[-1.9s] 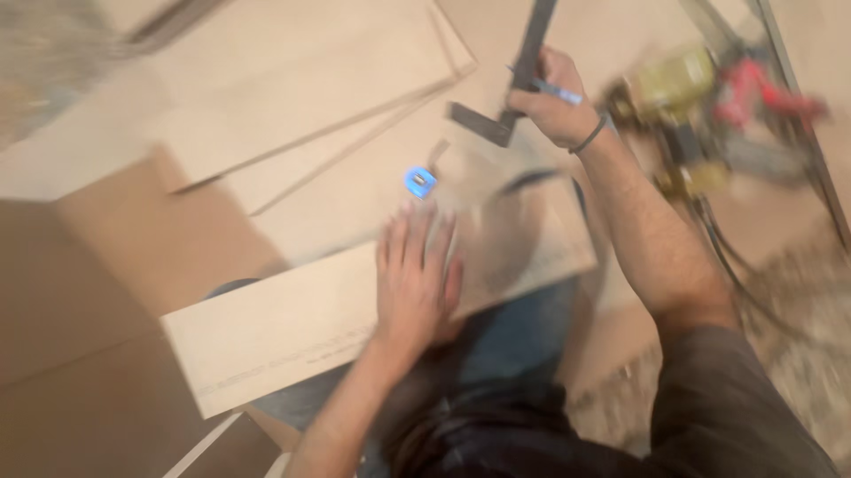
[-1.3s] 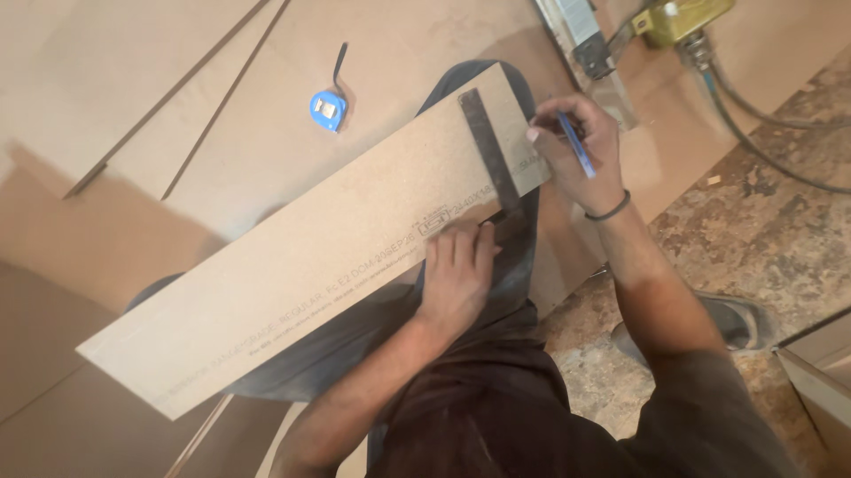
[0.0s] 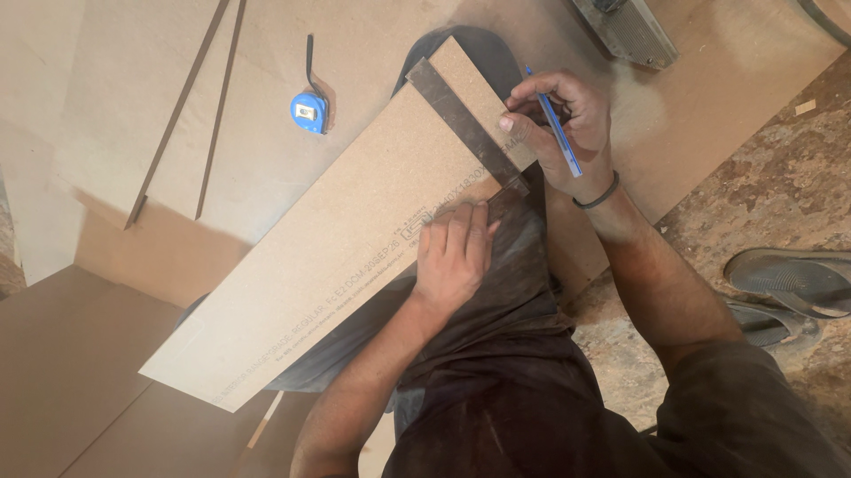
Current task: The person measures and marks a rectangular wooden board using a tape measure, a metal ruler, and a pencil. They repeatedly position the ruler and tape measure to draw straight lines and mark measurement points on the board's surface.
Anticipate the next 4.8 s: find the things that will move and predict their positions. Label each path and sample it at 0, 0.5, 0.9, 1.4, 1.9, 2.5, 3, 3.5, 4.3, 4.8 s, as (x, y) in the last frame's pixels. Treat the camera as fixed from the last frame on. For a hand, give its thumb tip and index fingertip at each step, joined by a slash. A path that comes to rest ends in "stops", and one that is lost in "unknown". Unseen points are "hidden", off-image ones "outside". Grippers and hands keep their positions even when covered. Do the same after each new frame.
long MDF board with printed text: (348, 231) (350, 241) (350, 245) (334, 260) (315, 264) (311, 272) (309, 277) (305, 284) (287, 314) (272, 325)
dark metal L-shaped ruler (try square): (467, 127) (467, 138) (470, 141) (458, 148) (449, 151) (447, 158) (446, 166) (441, 171) (489, 247) (492, 277)
blue pen: (556, 127) (558, 140) (614, 146) (487, 84) (542, 182) (520, 162) (547, 202) (489, 141) (609, 300) (590, 242)
left hand: (492, 221)/(480, 199) (490, 231)/(480, 211) (495, 239)/(486, 218) (488, 244)/(478, 219) (474, 256)/(474, 224) (463, 267)/(471, 233) (466, 269)/(472, 238) (463, 275)/(470, 243) (495, 354)/(491, 328) (230, 320)/(173, 308)
right hand: (501, 119)/(518, 95) (504, 132)/(519, 107) (566, 100)/(554, 86) (440, 89)/(437, 72) (491, 170)/(493, 168) (474, 156)/(474, 152) (500, 197)/(498, 188) (440, 138)/(441, 128) (554, 265)/(557, 253) (541, 209)/(558, 210)

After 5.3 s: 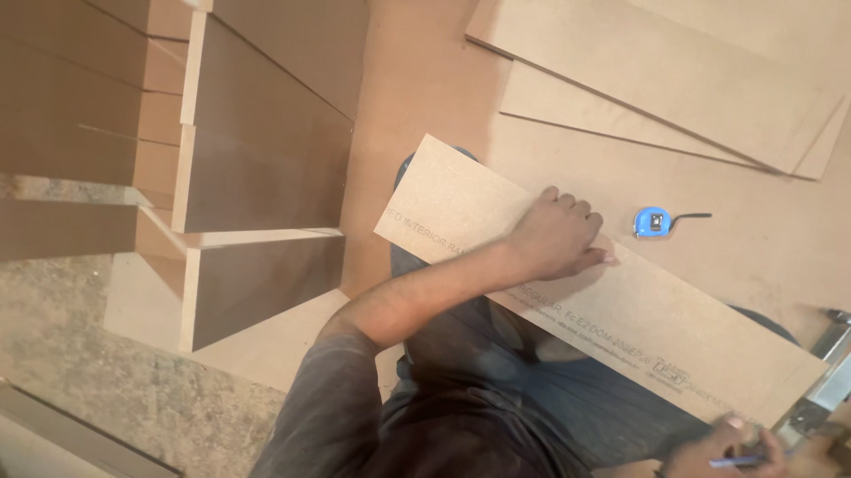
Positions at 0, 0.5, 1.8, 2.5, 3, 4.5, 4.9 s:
long MDF board with printed text: (592, 285) (718, 345) (595, 358) (587, 346) (627, 365) (658, 397) (664, 401)
dark metal L-shaped ruler (try square): hidden hidden outside outside outside (757, 447) (758, 444)
blue pen: (735, 462) hidden (656, 342) outside outside outside outside
blue tape measure: (652, 222) (652, 222) (652, 222) (631, 237) (577, 295) (541, 338) (541, 338)
left hand: (609, 260)/(580, 231) (680, 297)/(624, 269) (643, 345)/(656, 330) (656, 260)/(662, 231) (660, 317)/(632, 304) (644, 468)/(676, 462) (647, 467)/(677, 458)
right hand: (730, 429)/(755, 435) outside (636, 310)/(664, 299) (698, 432)/(737, 454) (677, 466)/outside (700, 460)/outside (702, 455)/(729, 471)

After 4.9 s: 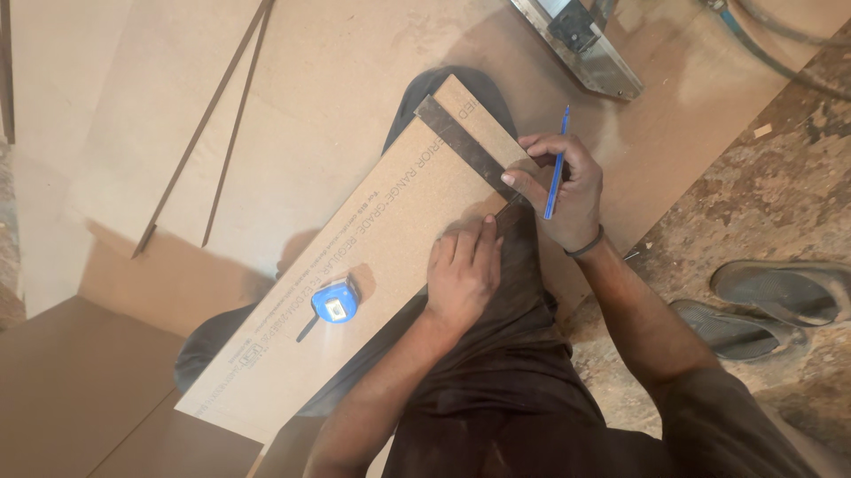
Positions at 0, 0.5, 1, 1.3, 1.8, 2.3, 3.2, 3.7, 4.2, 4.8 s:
long MDF board with printed text: (366, 262) (375, 250) (375, 250) (375, 250) (366, 258) (359, 262) (352, 270) (350, 272) (355, 273) (349, 282)
dark metal L-shaped ruler (try square): (468, 147) (471, 144) (472, 144) (472, 145) (475, 146) (470, 145) (464, 156) (466, 156) (461, 157) (488, 170)
blue pen: (557, 165) (562, 162) (563, 162) (562, 160) (519, 99) (494, 103) (490, 126) (590, 232) (495, 145) (573, 249)
left hand: (497, 241)/(489, 215) (501, 238)/(494, 214) (500, 238)/(494, 214) (501, 238)/(495, 214) (503, 238)/(498, 211) (496, 247)/(500, 198) (490, 252)/(494, 206) (489, 252)/(491, 207) (486, 256)/(489, 210) (498, 263)/(503, 233)
right hand: (507, 175)/(534, 151) (510, 175)/(536, 147) (511, 176)/(538, 146) (511, 172)/(535, 142) (485, 92)/(473, 88) (454, 101)/(447, 95) (453, 122)/(452, 117) (558, 236)/(549, 218) (461, 142)/(456, 130) (546, 219)/(540, 208)

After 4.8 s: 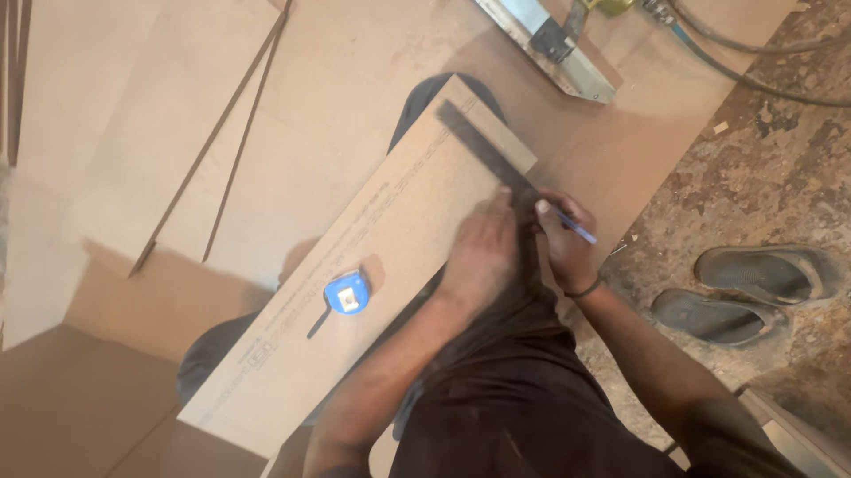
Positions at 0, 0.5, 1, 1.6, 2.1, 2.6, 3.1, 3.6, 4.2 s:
long MDF board with printed text: (364, 262) (353, 275) (356, 268) (346, 244) (346, 236) (346, 178) (320, 185) (104, 285) (298, 221)
dark metal L-shaped ruler (try square): (489, 157) (580, 163) (571, 171) stops
blue pen: (572, 224) (622, 186) (473, 248) (358, 170) (358, 192) (407, 153) (393, 162) (269, 40) (383, 140)
blue tape measure: (347, 292) (359, 283) (398, 262) (382, 200) (406, 191) (434, 181) (428, 186) hidden hidden
left hand: (505, 237)/(508, 208) (346, 284)/(300, 261) (373, 296)/(339, 245) (349, 245)/(315, 231) (301, 237)/(304, 238) (310, 203)/(314, 202) (326, 209)/(324, 210) (94, 244)/(55, 254) (115, 90)/(71, 82)
right hand: (545, 197)/(538, 190) (608, 150)/(616, 155) (438, 246)/(454, 219) (327, 182)/(327, 152) (333, 195)/(340, 188) (378, 170)/(381, 159) (363, 183)/(363, 161) (300, 107)/(224, 37) (352, 179)/(357, 175)

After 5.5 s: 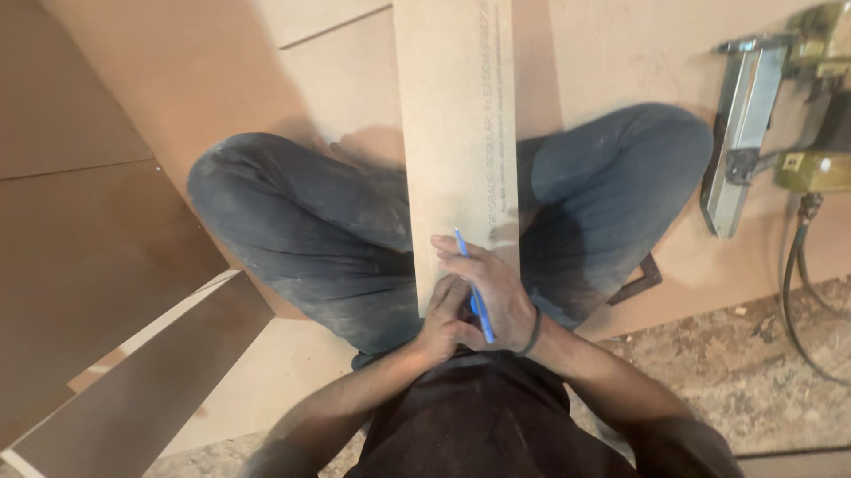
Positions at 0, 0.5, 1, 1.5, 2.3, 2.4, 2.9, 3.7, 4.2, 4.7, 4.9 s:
blue pen: (475, 287) (537, 295) (555, 307) (548, 321) (548, 297) (547, 297) (575, 299) (563, 309) stops
blue tape measure: (476, 303) (474, 285) (463, 317) (457, 305) (412, 295) (411, 295) (415, 292) stops
left hand: (470, 286)/(479, 260) (463, 268)/(475, 255) (457, 329)/(464, 287) (460, 316)/(445, 297) (431, 295)/(417, 282) (430, 297)/(423, 289) stops
right hand: (443, 332)/(447, 258) (492, 298)/(510, 278) (514, 307)/(524, 294) (514, 310)/(524, 306) (519, 283)/(534, 276) (519, 283)/(533, 276) (563, 295)/(565, 269) (531, 297)/(538, 292) stops

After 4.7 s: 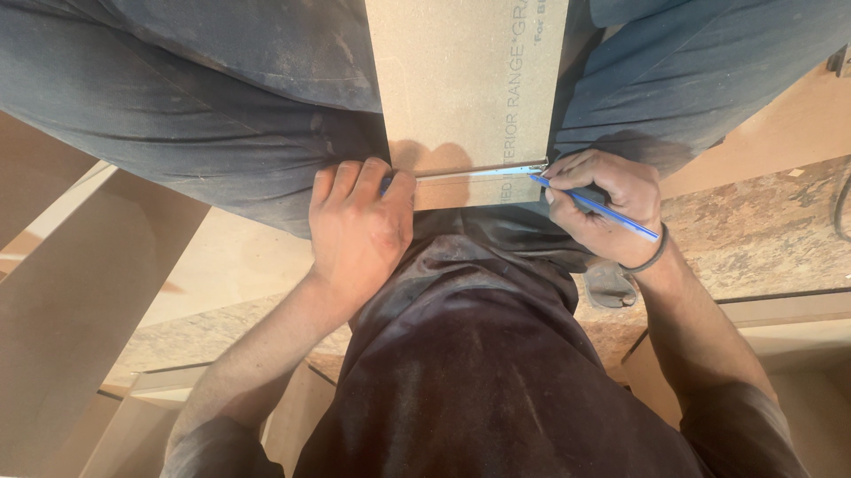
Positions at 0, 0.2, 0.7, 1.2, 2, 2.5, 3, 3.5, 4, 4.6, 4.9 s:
blue pen: (596, 207) (594, 207) (595, 207) (607, 209) (599, 211) (600, 207) (622, 217) (607, 207) (609, 207) (609, 204) (637, 203)
right hand: (546, 188)/(558, 184) (546, 189)/(561, 184) (552, 188)/(560, 181) (554, 194)/(563, 190) (551, 190)/(562, 186) (553, 185)/(559, 182) (574, 203)/(580, 193) (564, 194)/(569, 188) (563, 191)/(569, 186) (564, 189)/(568, 190) (609, 186)/(611, 165)

